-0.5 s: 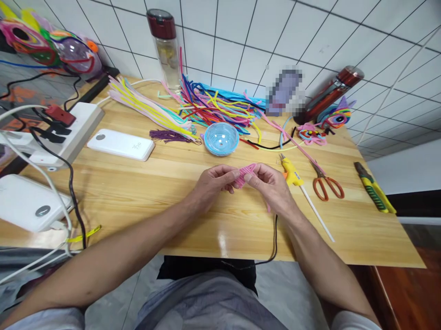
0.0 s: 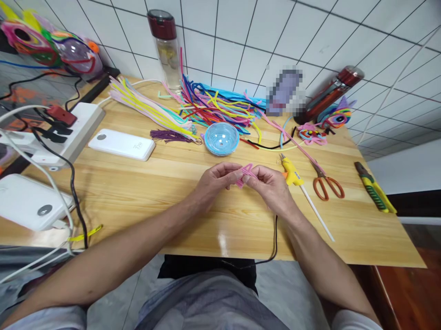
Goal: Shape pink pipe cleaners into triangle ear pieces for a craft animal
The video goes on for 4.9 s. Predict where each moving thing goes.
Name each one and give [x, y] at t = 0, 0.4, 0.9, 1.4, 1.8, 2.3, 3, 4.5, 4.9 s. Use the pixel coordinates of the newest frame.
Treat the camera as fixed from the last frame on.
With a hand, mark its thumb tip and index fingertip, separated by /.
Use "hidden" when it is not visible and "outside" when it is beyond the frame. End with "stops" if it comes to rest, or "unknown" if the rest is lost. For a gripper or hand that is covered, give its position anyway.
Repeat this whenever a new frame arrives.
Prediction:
pink pipe cleaner triangle: [244, 175] [240, 179] [240, 178] [237, 179] [237, 181] [238, 183] [243, 189] [242, 195] [234, 184]
left hand: [246, 172]/[243, 171] [245, 173]/[240, 180] [244, 169]/[242, 176] [244, 170]/[238, 179] [245, 170]/[238, 181] [246, 172]/[237, 183] [253, 183]/[244, 192] [255, 195]/[245, 196] [244, 175]/[241, 178]
right hand: [241, 175]/[246, 185] [244, 175]/[246, 183] [246, 174]/[247, 182] [244, 177]/[244, 182] [245, 178]/[244, 179] [247, 179]/[245, 177] [249, 179]/[244, 174] [242, 185]/[242, 186] [245, 187]/[238, 189]

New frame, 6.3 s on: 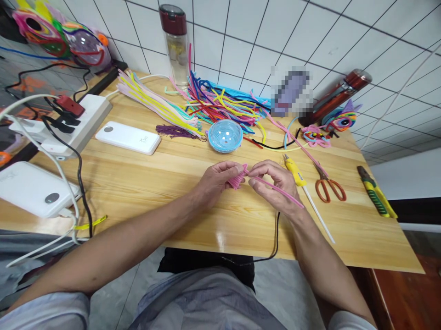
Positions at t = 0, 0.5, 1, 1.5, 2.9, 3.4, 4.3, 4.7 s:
pink pipe cleaner triangle: [238, 179] [235, 176] [241, 179] [244, 180] [241, 180] [244, 184] [246, 195] [247, 194]
left hand: [247, 167]/[243, 171] [248, 166]/[241, 171] [251, 171]/[243, 177] [254, 175]/[245, 177] [252, 170]/[244, 177] [256, 177]/[246, 183] [260, 190]/[249, 195] [260, 192]/[252, 193]
right hand: [249, 179]/[249, 180] [250, 180]/[244, 176] [245, 179]/[245, 177] [249, 179]/[250, 181] [253, 179]/[252, 181] [251, 174]/[250, 174] [250, 179]/[249, 171] [250, 178]/[250, 169]

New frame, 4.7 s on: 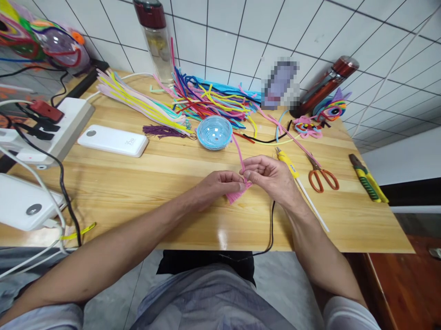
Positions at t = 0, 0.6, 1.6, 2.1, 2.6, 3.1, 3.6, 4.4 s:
pink pipe cleaner triangle: [238, 191] [236, 192] [227, 177] [227, 177] [230, 175] [239, 170] [242, 172] [238, 168]
left hand: [251, 188]/[244, 189] [252, 189]/[241, 191] [238, 163]/[232, 171] [237, 164]/[233, 171] [239, 167]/[236, 173] [243, 180]/[237, 161] [241, 189]/[251, 187] [239, 184]/[246, 181]
right hand: [241, 174]/[241, 165] [240, 177]/[238, 167] [246, 170]/[240, 168] [245, 171]/[240, 169] [240, 174]/[242, 164] [247, 178]/[243, 181] [247, 185]/[242, 193] [245, 184]/[245, 185]

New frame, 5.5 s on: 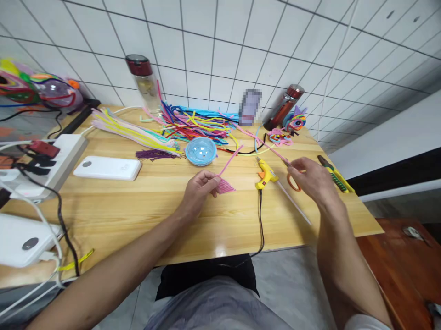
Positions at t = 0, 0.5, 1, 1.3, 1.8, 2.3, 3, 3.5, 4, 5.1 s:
orange-handled scissors: [291, 177] [294, 171] [304, 181] [301, 197] [242, 195] [234, 190] [237, 191] [241, 189] [305, 168] [285, 180]
left hand: [223, 178]/[216, 182] [224, 179]/[216, 181] [221, 177]/[215, 180] [221, 178]/[216, 181] [221, 179]/[216, 182] [222, 183]/[218, 184] [224, 184]/[219, 186] [224, 183]/[219, 185] [225, 180]/[219, 183] [229, 183]/[225, 184]
right hand: [289, 168]/[289, 168] [295, 176]/[300, 175] [301, 185]/[308, 183] [298, 201]/[296, 188] [234, 195]/[239, 193] [228, 192]/[234, 192] [229, 194]/[236, 193] [231, 192]/[238, 193] [301, 172]/[302, 167] [226, 177]/[230, 181]

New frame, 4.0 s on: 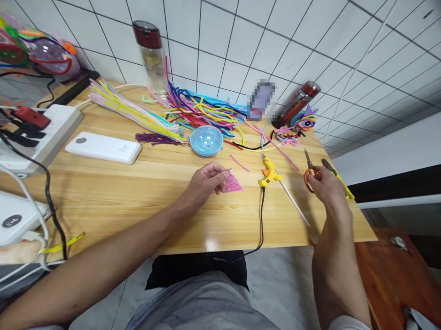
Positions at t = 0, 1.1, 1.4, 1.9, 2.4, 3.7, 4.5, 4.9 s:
pink pipe cleaner triangle: [232, 183] [234, 184] [237, 182] [237, 182] [240, 188] [233, 182] stops
orange-handled scissors: [311, 171] [299, 180] stops
left hand: [233, 174]/[224, 177] [237, 177]/[231, 178] [236, 175]/[230, 179] [236, 177]/[232, 179] [238, 181]/[234, 185] [232, 179]/[233, 181] [233, 181]/[233, 182] [234, 174]/[229, 175]
right hand: [306, 174]/[308, 169] [234, 171]/[237, 175] [236, 171]/[239, 176] [235, 171]/[238, 176] [234, 178]/[237, 177] [236, 178]/[234, 180] [237, 179]/[237, 185] [236, 175]/[236, 174]

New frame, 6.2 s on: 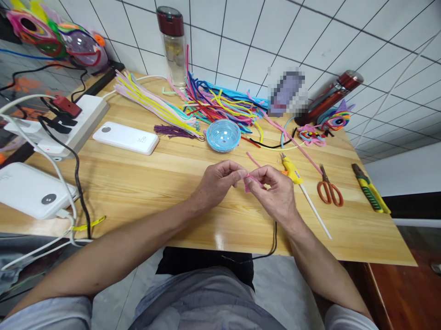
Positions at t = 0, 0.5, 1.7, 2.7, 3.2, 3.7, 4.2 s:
pink pipe cleaner triangle: [248, 184] [257, 185] [258, 176] [257, 177] [247, 181] [250, 171] [243, 172]
left hand: [250, 172]/[243, 177] [253, 172]/[251, 168] [248, 170]/[242, 173] [246, 170]/[240, 177] [247, 169]/[234, 178] [247, 167]/[242, 167] [246, 167]/[242, 176]
right hand: [244, 177]/[250, 182] [253, 175]/[252, 179] [247, 171]/[250, 172] [245, 173]/[248, 172] [245, 173]/[245, 177] [247, 171]/[248, 173] [250, 171]/[249, 166]

